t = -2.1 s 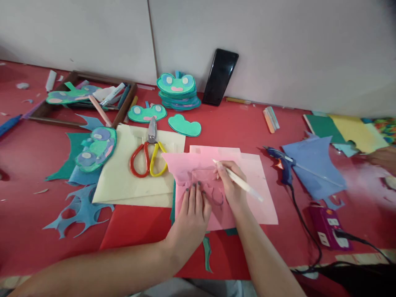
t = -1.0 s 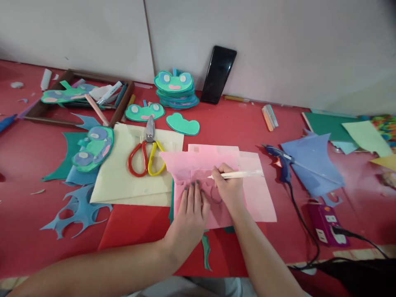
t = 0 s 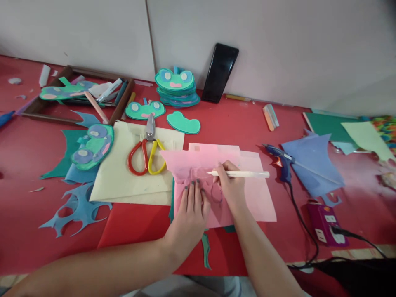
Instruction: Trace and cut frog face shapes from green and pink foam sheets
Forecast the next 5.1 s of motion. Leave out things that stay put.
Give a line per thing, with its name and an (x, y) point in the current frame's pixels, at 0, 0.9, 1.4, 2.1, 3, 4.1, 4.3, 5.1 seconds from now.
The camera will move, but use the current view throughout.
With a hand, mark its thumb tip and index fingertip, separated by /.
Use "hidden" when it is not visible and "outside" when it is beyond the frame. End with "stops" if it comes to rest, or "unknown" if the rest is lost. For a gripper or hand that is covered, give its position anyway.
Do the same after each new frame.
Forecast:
white pen: (238, 174) (229, 176) (230, 175) (236, 174) (235, 173) (233, 175) (234, 173) (229, 174)
right hand: (216, 164)/(219, 178) (209, 168)/(213, 179) (210, 166)/(214, 178) (216, 165)/(218, 178) (215, 169)/(221, 180) (213, 165)/(216, 177) (214, 164)/(217, 176) (209, 167)/(212, 179)

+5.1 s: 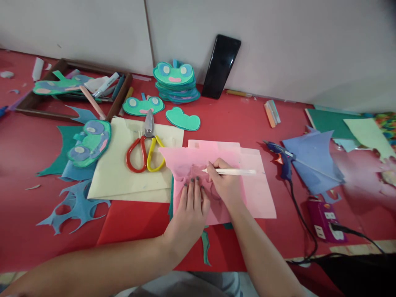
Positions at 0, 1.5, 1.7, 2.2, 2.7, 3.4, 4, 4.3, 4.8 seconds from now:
right hand: (209, 164)/(212, 176) (214, 166)/(220, 176) (215, 165)/(221, 176) (214, 162)/(219, 175) (211, 162)/(214, 175) (210, 162)/(214, 174) (206, 165)/(210, 176) (203, 165)/(208, 175) (199, 166)/(203, 171)

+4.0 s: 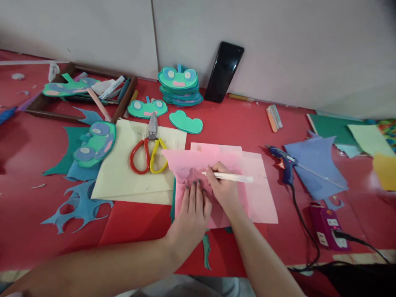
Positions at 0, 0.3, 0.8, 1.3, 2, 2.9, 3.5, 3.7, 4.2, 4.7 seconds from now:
white pen: (228, 177) (226, 176) (224, 174) (223, 175) (223, 174) (224, 175) (225, 175) (238, 175) (236, 175) (226, 177)
right hand: (208, 168)/(212, 179) (206, 168)/(210, 178) (201, 169)/(205, 174) (200, 171)/(204, 175) (202, 170)/(207, 178) (204, 171)/(210, 180) (206, 171)/(214, 181) (216, 168)/(220, 180) (215, 170)/(220, 181) (208, 171)/(215, 181)

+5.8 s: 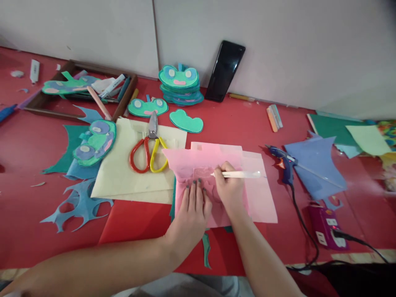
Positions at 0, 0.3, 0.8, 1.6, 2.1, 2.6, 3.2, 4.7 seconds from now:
right hand: (218, 169)/(222, 179) (215, 170)/(221, 181) (210, 168)/(217, 180) (218, 168)/(222, 178) (217, 165)/(221, 177) (213, 166)/(217, 176) (214, 165)/(218, 177) (208, 168)/(212, 175)

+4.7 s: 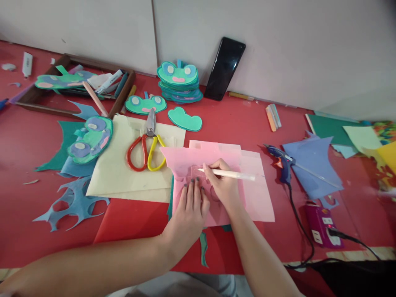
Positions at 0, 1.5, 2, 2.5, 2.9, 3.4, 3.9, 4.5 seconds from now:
white pen: (227, 173) (238, 173) (244, 173) (243, 182) (237, 170) stops
right hand: (206, 167)/(210, 173) (217, 163)/(221, 174) (231, 157)/(226, 159) (228, 161)/(219, 167) (215, 163)/(222, 174) stops

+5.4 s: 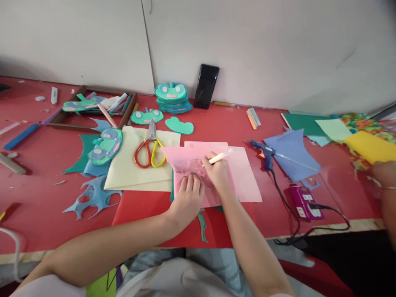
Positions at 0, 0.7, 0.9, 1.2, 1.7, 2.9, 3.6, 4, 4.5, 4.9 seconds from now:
white pen: (218, 158) (219, 160) (218, 160) (218, 159) hidden (205, 124) stops
scissors with red and yellow handles: (151, 144) (151, 144) (151, 144) (151, 144) (151, 144) (151, 144) (151, 144) (151, 140) (200, 148) (209, 158)
left hand: (197, 191)/(201, 179) (198, 191)/(201, 180) (197, 191)/(200, 179) (197, 191)/(201, 179) (198, 191)/(201, 179) (198, 194)/(201, 181) (153, 158)/(148, 149) (151, 152)/(144, 147) (191, 169)/(188, 163) (195, 178)/(194, 169)

